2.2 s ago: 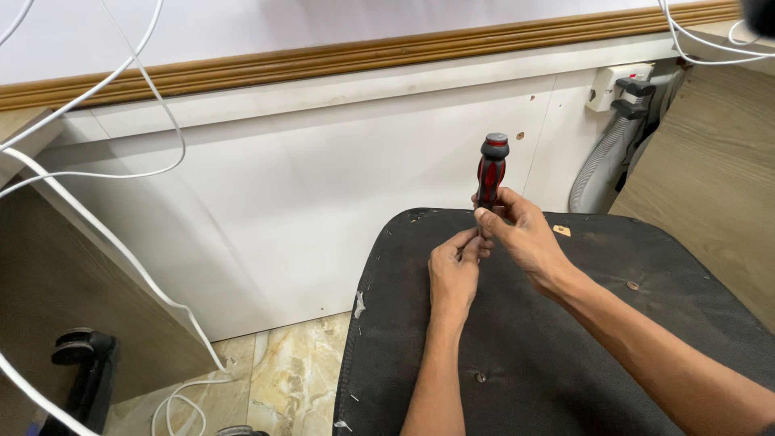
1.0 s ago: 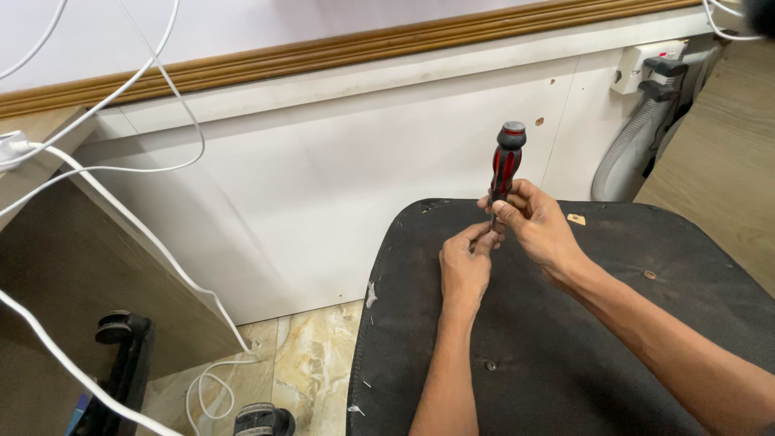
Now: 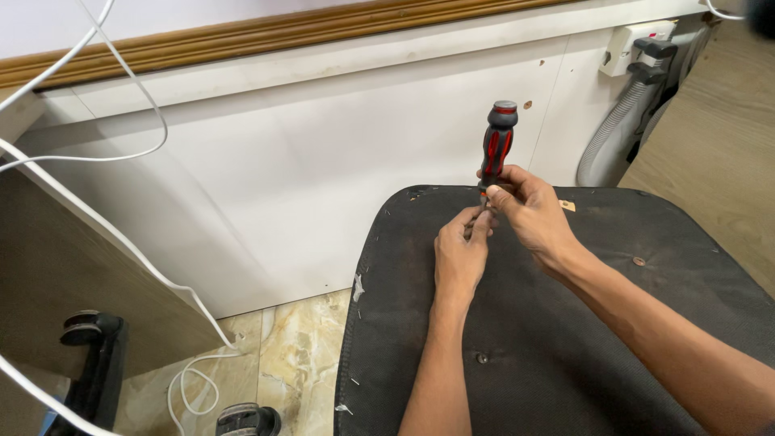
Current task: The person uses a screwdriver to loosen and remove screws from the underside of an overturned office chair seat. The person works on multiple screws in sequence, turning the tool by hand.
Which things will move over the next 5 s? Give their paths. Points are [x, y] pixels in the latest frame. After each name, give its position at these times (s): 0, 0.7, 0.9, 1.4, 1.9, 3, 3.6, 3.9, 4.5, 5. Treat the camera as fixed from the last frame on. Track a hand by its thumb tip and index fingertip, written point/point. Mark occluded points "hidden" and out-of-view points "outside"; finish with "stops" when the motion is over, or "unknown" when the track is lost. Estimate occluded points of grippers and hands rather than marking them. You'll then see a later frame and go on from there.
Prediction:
red and black screwdriver: [494, 157] [513, 157] [513, 154] [514, 155] [514, 155] [507, 154] [488, 159] [484, 157] [486, 156] [493, 148]
right hand: [491, 191]/[482, 180] [486, 191]/[492, 172] [488, 190]/[490, 175] [490, 188]/[490, 173] [497, 192]/[490, 177] [487, 191]/[491, 176] [475, 192]/[480, 178] [475, 190]/[481, 178] [484, 187]/[478, 179] [484, 182]/[487, 171]

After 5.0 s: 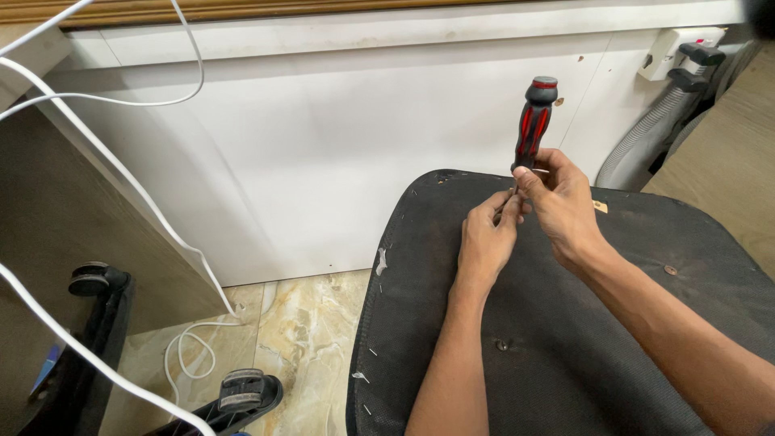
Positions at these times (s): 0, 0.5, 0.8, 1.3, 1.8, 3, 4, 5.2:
red and black screwdriver: [529, 138] [532, 140] [549, 144] [542, 139] [538, 141] [539, 141] [446, 157] [458, 156]
left hand: [515, 203]/[525, 209] [512, 205]/[525, 203] [520, 210]/[520, 204] [518, 206]/[526, 203] [524, 205]/[522, 197] [518, 208]/[519, 203] [457, 199]/[466, 203] [464, 197]/[475, 204]
right hand: [516, 172]/[519, 161] [518, 172]/[520, 161] [515, 174]/[521, 163] [527, 168]/[527, 158] [529, 171]/[515, 161] [517, 172]/[518, 159] [502, 233]/[491, 221] [506, 236]/[503, 223]

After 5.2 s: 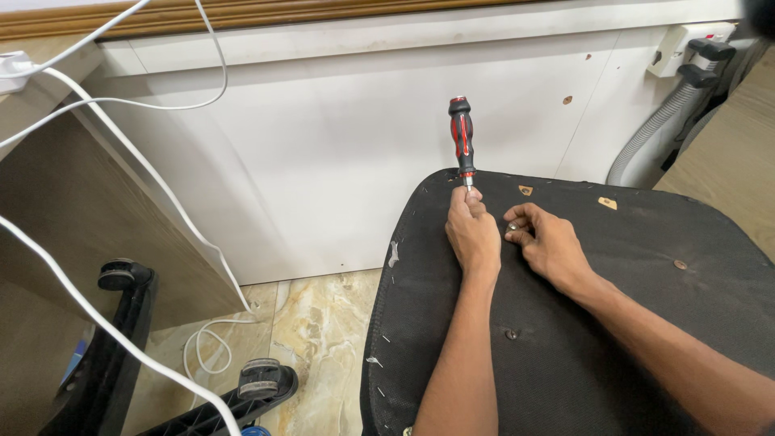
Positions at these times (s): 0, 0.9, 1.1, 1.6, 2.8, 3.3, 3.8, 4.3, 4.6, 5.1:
red and black screwdriver: [464, 153] [469, 151] [468, 151] [468, 151] [483, 152] [483, 152] [484, 153] [486, 152] [532, 151] [568, 156]
long silver screw: [511, 228] [513, 227] [513, 227] [514, 225] [516, 228] [512, 229] [514, 227] [524, 216] hidden hidden
left hand: [471, 193]/[481, 200] [475, 193]/[486, 199] [474, 193]/[485, 199] [473, 195]/[484, 199] [482, 193]/[489, 197] [482, 193]/[489, 197] [482, 195]/[490, 200] [484, 194]/[491, 199] [518, 195]/[524, 204] [550, 195]/[555, 208]
right hand: [512, 232]/[510, 219] [511, 237]/[514, 227] [512, 234]/[508, 219] [507, 237]/[521, 232] [513, 236]/[511, 227] [506, 238]/[514, 212] [512, 235]/[519, 232] [521, 221]/[518, 222] [534, 248]/[539, 241] [561, 281]/[553, 272]

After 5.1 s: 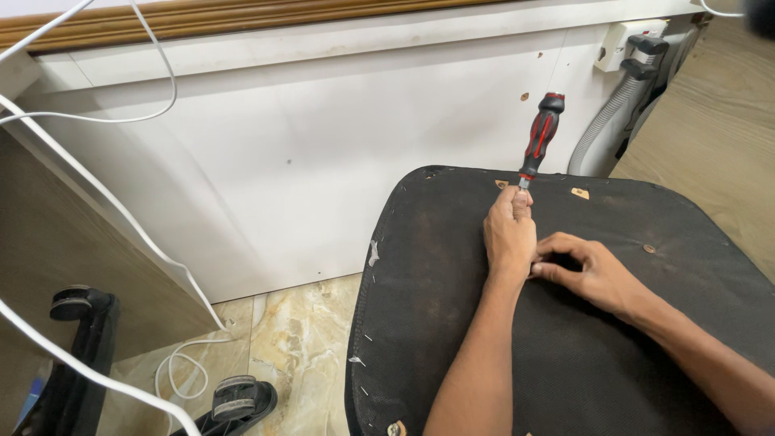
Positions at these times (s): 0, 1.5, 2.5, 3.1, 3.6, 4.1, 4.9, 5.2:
red and black screwdriver: [536, 149] [613, 141] hidden [586, 157] [542, 140] stops
black office chair seat: [568, 299] [568, 299] [502, 305] [487, 311] [495, 312] stops
left hand: [522, 187]/[528, 200] [515, 203]/[518, 203] [462, 243]/[462, 226] [509, 200]/[506, 205] [508, 207]/[509, 209] [525, 224]/[515, 217] [527, 215]/[526, 212] [525, 216]/[522, 218]
right hand: [538, 271]/[530, 263] [582, 171]/[586, 167] [575, 169]/[567, 172] [589, 178]/[578, 182] [529, 172]/[525, 181] [528, 177]/[521, 183] [538, 159]/[530, 160] [538, 159]/[527, 162]

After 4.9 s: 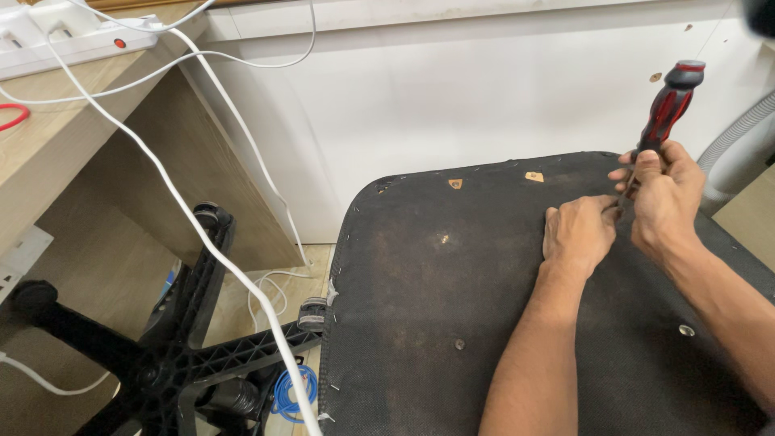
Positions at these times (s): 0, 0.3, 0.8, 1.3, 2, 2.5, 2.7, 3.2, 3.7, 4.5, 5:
red and black screwdriver: [658, 130] [660, 130] [645, 133] [649, 133] [629, 132] [646, 129] [656, 130] [649, 131] [633, 134] [627, 130] [653, 132]
left hand: [618, 210]/[618, 208] [616, 211]/[612, 213] [612, 215]/[610, 225] [616, 215]/[620, 215] [608, 215]/[605, 218] [625, 213]/[611, 221] [628, 217]/[621, 211] [633, 220]/[620, 223] [618, 214]/[605, 224] [610, 216]/[600, 210] [615, 215]/[601, 212]
right hand: [646, 148]/[636, 149] [645, 148]/[631, 150] [614, 130]/[621, 159] [618, 150]/[631, 152] [634, 149]/[618, 150] [653, 155]/[630, 151] [648, 154]/[655, 146] [639, 173]/[635, 173] [619, 180]/[624, 178] [608, 182]/[606, 180] [619, 189]/[619, 181]

